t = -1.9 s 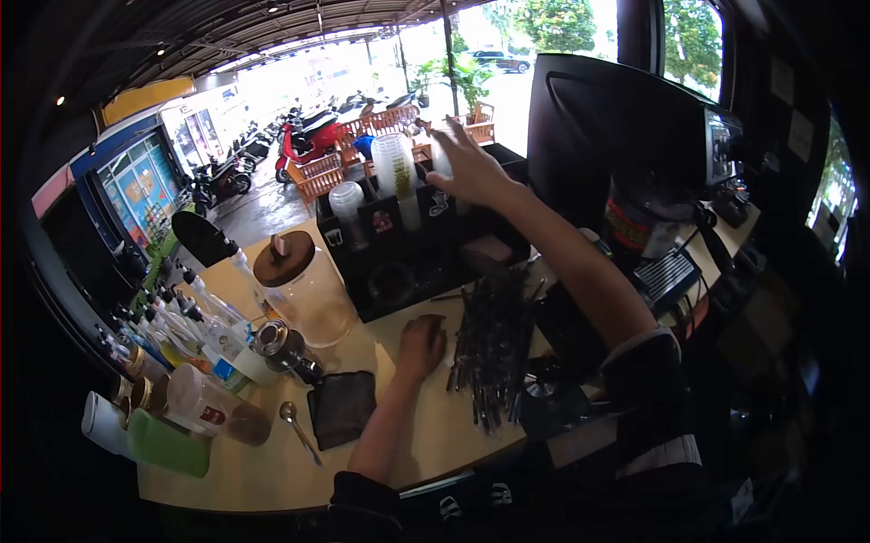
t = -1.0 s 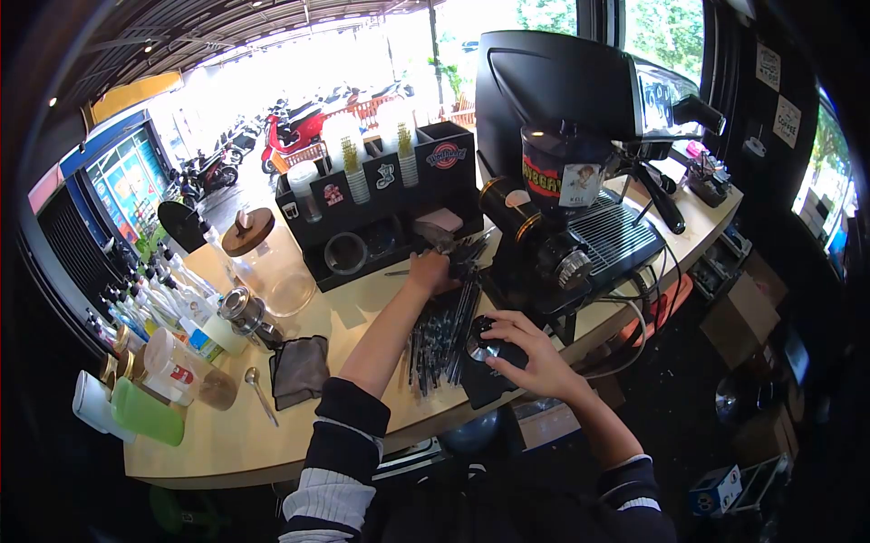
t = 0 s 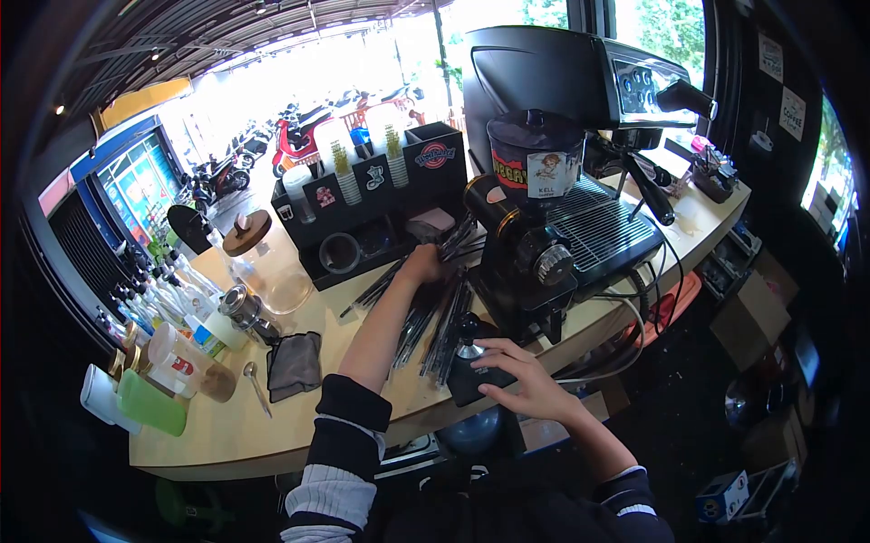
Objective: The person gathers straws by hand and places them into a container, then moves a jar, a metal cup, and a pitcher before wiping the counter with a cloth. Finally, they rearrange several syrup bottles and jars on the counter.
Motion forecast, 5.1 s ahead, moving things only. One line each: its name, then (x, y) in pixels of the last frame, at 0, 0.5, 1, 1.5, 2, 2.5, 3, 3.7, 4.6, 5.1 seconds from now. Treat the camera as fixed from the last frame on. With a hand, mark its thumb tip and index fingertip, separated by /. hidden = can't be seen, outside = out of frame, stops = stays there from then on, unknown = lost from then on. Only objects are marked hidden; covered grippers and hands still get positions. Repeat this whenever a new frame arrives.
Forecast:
bundle of black wrapped straws: (428, 261) (425, 244) (407, 239) (337, 245) (285, 273) (276, 292) (296, 300) (289, 296) (283, 302) (305, 310)
left hand: (453, 264)/(442, 254) (439, 247)/(429, 238) (411, 243)/(401, 242) (341, 249)/(341, 251) (304, 293)/(290, 273) (316, 310)/(308, 306) (317, 311)/(312, 309) (325, 315)/(317, 298) (290, 287)/(302, 279) (314, 321)/(324, 321)
right hand: (485, 387)/(477, 365) (481, 394)/(473, 371) (470, 392)/(461, 370) (366, 361)/(359, 333) (251, 269)/(279, 212) (231, 239)/(225, 220) (226, 251)/(217, 234) (253, 298)/(254, 271) (311, 359)/(306, 325) (293, 315)/(298, 315)

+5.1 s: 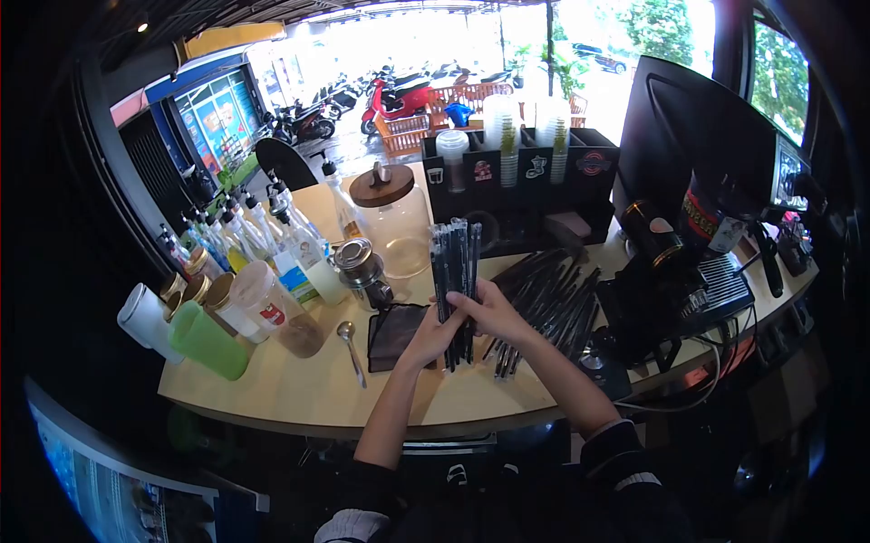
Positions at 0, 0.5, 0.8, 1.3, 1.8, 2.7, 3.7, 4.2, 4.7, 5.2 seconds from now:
bundle of black wrapped straws: (455, 288) (440, 288) (443, 288) (491, 261) (450, 281) (475, 276) (476, 272) (449, 263) (440, 273) (430, 301)
left hand: (464, 302)/(470, 303) (451, 299)/(457, 293) (450, 299)/(457, 292) (438, 288)/(457, 282) (440, 295)/(469, 312) (453, 297)/(471, 312) (411, 240)/(428, 242) (482, 327)/(466, 294) (464, 300)/(455, 302) (466, 301)/(456, 302)
right hand: (446, 292)/(445, 291) (450, 281)/(439, 276) (448, 284)/(442, 277) (490, 235)/(487, 233) (437, 281)/(447, 281) (454, 269)/(462, 268) (466, 299)/(467, 288) (422, 280)/(434, 271) (419, 278)/(426, 263) (407, 269)/(403, 254)

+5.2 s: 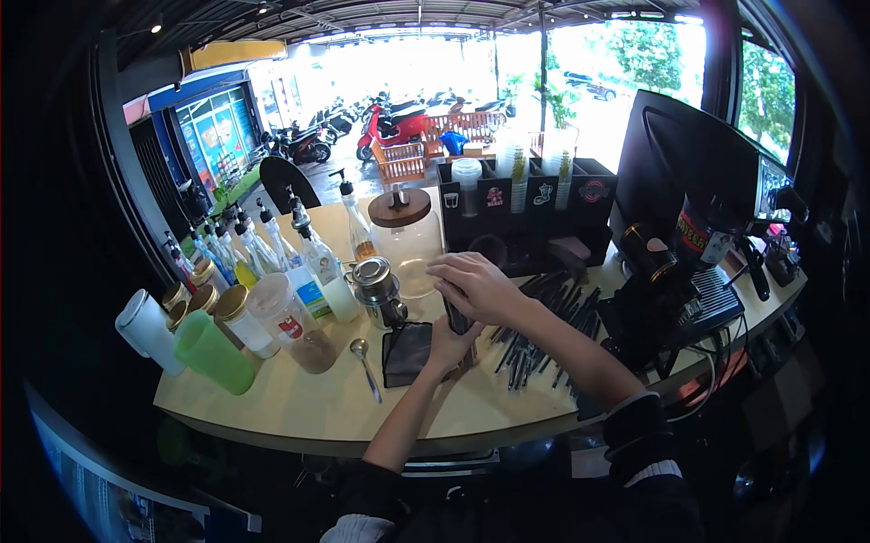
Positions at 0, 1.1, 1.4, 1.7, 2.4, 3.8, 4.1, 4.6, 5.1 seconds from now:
bundle of black wrapped straws: (459, 312) (605, 110) (597, 118) (583, 133) (576, 146) (595, 158) (595, 158) (595, 158) hidden
bundle of black wrapped straws: hidden hidden hidden hidden hidden (557, 318) (554, 309) (559, 304) (520, 273)
left hand: (482, 317)/(472, 319) (531, 208)/(516, 174) (514, 209)/(503, 170) (516, 215)/(505, 170) (517, 220)/(504, 170) (573, 327)/(566, 313) (567, 312)/(561, 311) (571, 316)/(563, 312) (547, 276)/(534, 284)
right hand: (438, 283)/(433, 269) (597, 73)/(609, 74) (587, 91)/(596, 89) (569, 118)/(577, 118) (565, 143)/(580, 134) (589, 279)/(593, 249) (596, 292)/(598, 261) (605, 311)/(607, 280) (572, 278)/(577, 261)

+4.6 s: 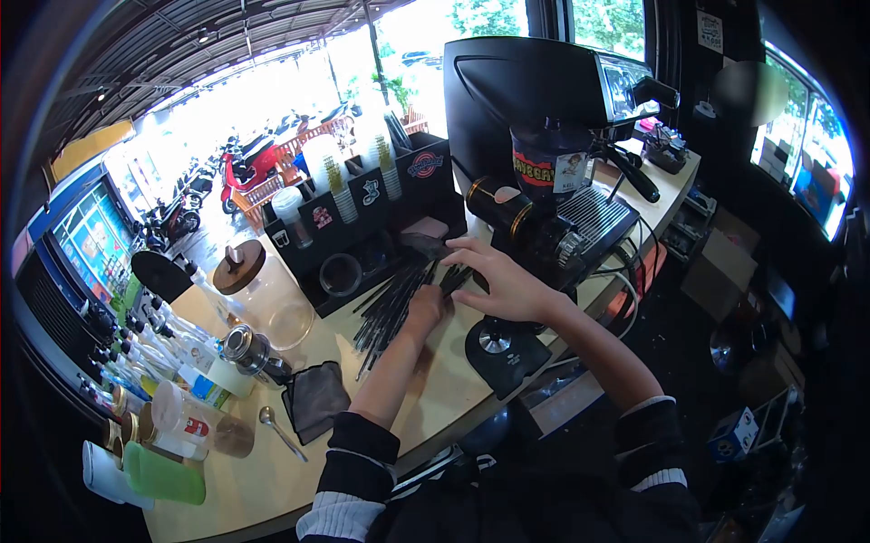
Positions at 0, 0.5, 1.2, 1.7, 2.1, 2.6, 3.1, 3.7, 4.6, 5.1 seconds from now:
bundle of black wrapped straws: (432, 292) (360, 289) (297, 359) (290, 389) (287, 370) (311, 374) (301, 376) (308, 368) (263, 365) (305, 335)
left hand: (449, 299)/(441, 297) (389, 280)/(380, 293) (340, 375)/(318, 346) (279, 352)/(313, 354) (279, 337)/(297, 335) (312, 363)/(329, 354) (311, 377)/(321, 354) (310, 370)/(320, 349) (263, 344)/(269, 353) (349, 344)/(346, 347)
right hand: (460, 294)/(449, 260) (405, 277)/(403, 257) (273, 380)/(280, 371) (295, 401)/(282, 390) (345, 422)/(305, 385) (329, 414)/(338, 421) (326, 413)/(321, 417) (326, 398)/(320, 394) (342, 347)/(323, 361) (299, 334)/(306, 281)

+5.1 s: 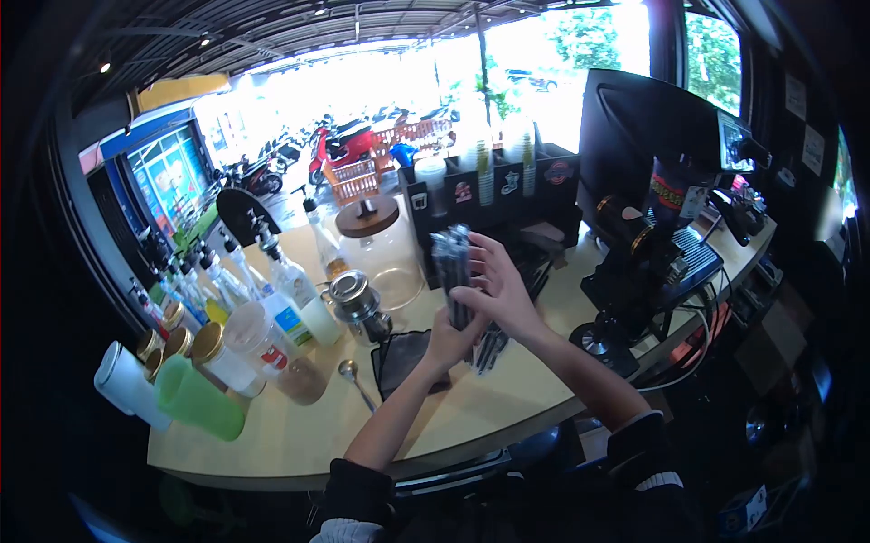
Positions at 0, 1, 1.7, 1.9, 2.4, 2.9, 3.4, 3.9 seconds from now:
bundle of black wrapped straws: (457, 285) (559, 112) (536, 133) (537, 133) (541, 136) stops
bundle of black wrapped straws: (514, 305) (514, 305) (514, 305) (514, 305) (514, 305) (506, 298) (521, 284) (510, 280)
left hand: (486, 307)/(479, 311) (496, 200)/(476, 163) (505, 210)/(482, 163) (505, 210)/(481, 163) (511, 211)/(499, 182) (532, 307)/(517, 293) (524, 294)/(518, 288) (513, 289)/(503, 281)
right hand: (462, 278)/(473, 234) (542, 76)/(551, 82) (532, 109)/(538, 109) (530, 113)/(536, 109) (520, 129)/(527, 108) (536, 232)/(530, 200) (578, 240)/(573, 211) (566, 280)/(560, 270)

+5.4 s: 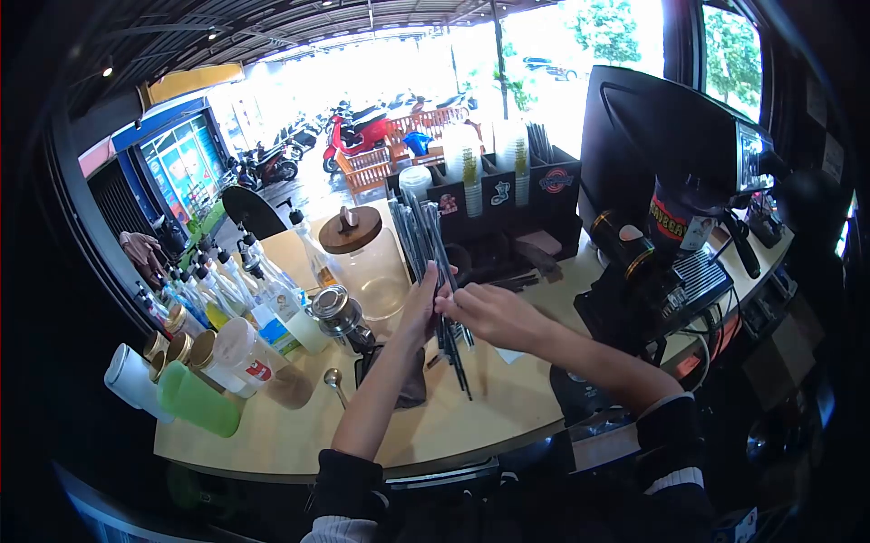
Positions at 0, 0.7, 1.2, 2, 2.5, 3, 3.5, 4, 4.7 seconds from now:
bundle of black wrapped straws: (428, 271) (408, 267) (427, 295) (450, 327) (464, 339) (458, 317) (445, 343) (438, 330) (401, 339)
left hand: (433, 258)/(451, 268) (431, 250)/(433, 266) (451, 304)/(453, 300) (474, 339)/(469, 337) (481, 349)/(475, 331) (454, 334)/(455, 315) (463, 344)/(469, 338) (453, 330)/(459, 326) (399, 341)/(405, 333)
right hand: (467, 319)/(449, 299) (495, 308)/(472, 320) (451, 360)/(450, 307) (443, 327)/(433, 262) (498, 337)/(497, 326) (461, 356)/(466, 364) (448, 389)/(444, 390) (454, 331)/(451, 324) (389, 325)/(389, 334)

